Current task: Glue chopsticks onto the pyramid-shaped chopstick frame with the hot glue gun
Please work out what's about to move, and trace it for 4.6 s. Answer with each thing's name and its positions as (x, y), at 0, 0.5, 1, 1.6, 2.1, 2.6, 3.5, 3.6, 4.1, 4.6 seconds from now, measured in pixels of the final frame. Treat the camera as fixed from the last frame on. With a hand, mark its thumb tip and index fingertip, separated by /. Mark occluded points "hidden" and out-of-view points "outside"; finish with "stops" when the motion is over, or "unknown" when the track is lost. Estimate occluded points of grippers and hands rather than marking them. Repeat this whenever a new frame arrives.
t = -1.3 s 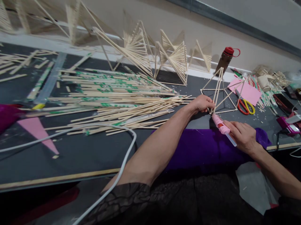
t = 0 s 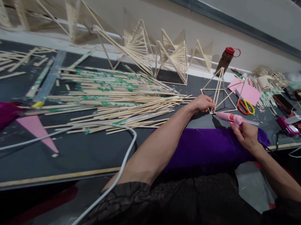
right hand: (233, 126)/(234, 124) (234, 123)/(236, 121) (235, 122)/(236, 117) (234, 122)/(235, 119) (234, 123)/(237, 122) (234, 123)/(236, 121) (233, 122)/(236, 121) (233, 122)/(236, 120) (234, 122)/(236, 119) (233, 122)/(235, 117)

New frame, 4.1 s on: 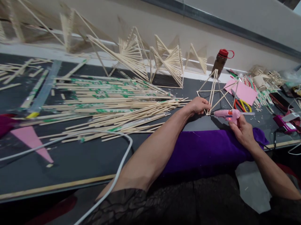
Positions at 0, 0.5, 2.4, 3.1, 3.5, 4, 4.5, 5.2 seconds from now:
pink hot glue gun: (229, 114) (229, 114) hidden (251, 102) stops

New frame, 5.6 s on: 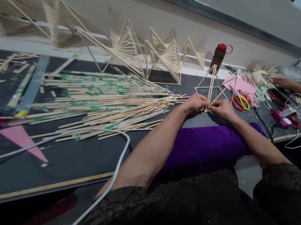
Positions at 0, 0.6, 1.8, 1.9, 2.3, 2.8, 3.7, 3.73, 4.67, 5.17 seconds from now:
right hand: (207, 107)/(210, 109) (208, 107)/(209, 109) (212, 106)/(211, 109) (213, 104)/(212, 109) (211, 107)/(211, 110) (210, 110)/(211, 112) (213, 107)/(211, 110) (213, 107)/(212, 110) (214, 108)/(212, 110) (214, 104)/(214, 107)

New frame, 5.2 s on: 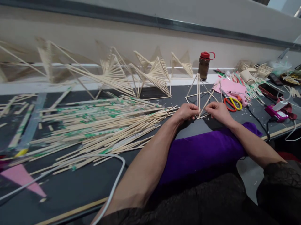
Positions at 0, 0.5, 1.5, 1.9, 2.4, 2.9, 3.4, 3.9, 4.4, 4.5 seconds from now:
right hand: (205, 110)/(206, 112) (205, 68)/(204, 73) (198, 73)/(198, 76) stops

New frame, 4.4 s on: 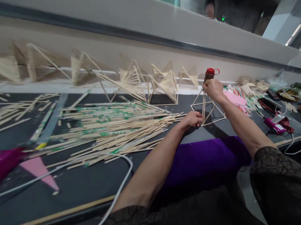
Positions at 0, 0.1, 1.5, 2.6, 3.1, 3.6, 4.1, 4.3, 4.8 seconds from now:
right hand: (205, 86)/(205, 88) (205, 86)/(205, 88) (205, 87)/(205, 88) (203, 85)/(202, 87) (199, 85)/(201, 89) (210, 97)/(207, 98) (207, 122)/(206, 123) (206, 124)/(206, 124) (204, 124)/(205, 125)

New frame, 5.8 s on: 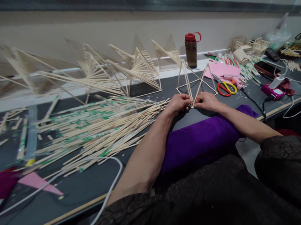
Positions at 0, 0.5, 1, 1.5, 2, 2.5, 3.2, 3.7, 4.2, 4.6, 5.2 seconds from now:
left hand: (193, 102)/(192, 102) (194, 102)/(192, 101) (193, 99)/(191, 99) (193, 101)/(192, 100) (193, 101)/(192, 100) (191, 98)/(190, 96) (192, 98)/(192, 96) (191, 99)/(190, 96) (188, 96)/(188, 92) (187, 102)/(187, 97) (190, 111)/(190, 104)
right hand: (195, 105)/(196, 105) (202, 98)/(200, 100) (201, 99)/(198, 102) (195, 103)/(194, 105) (217, 78)/(216, 84) (230, 146)/(234, 147) (210, 98)/(208, 98) (213, 81)/(212, 80) (212, 81)/(212, 83) (212, 83)/(212, 84) (210, 86)/(210, 86)

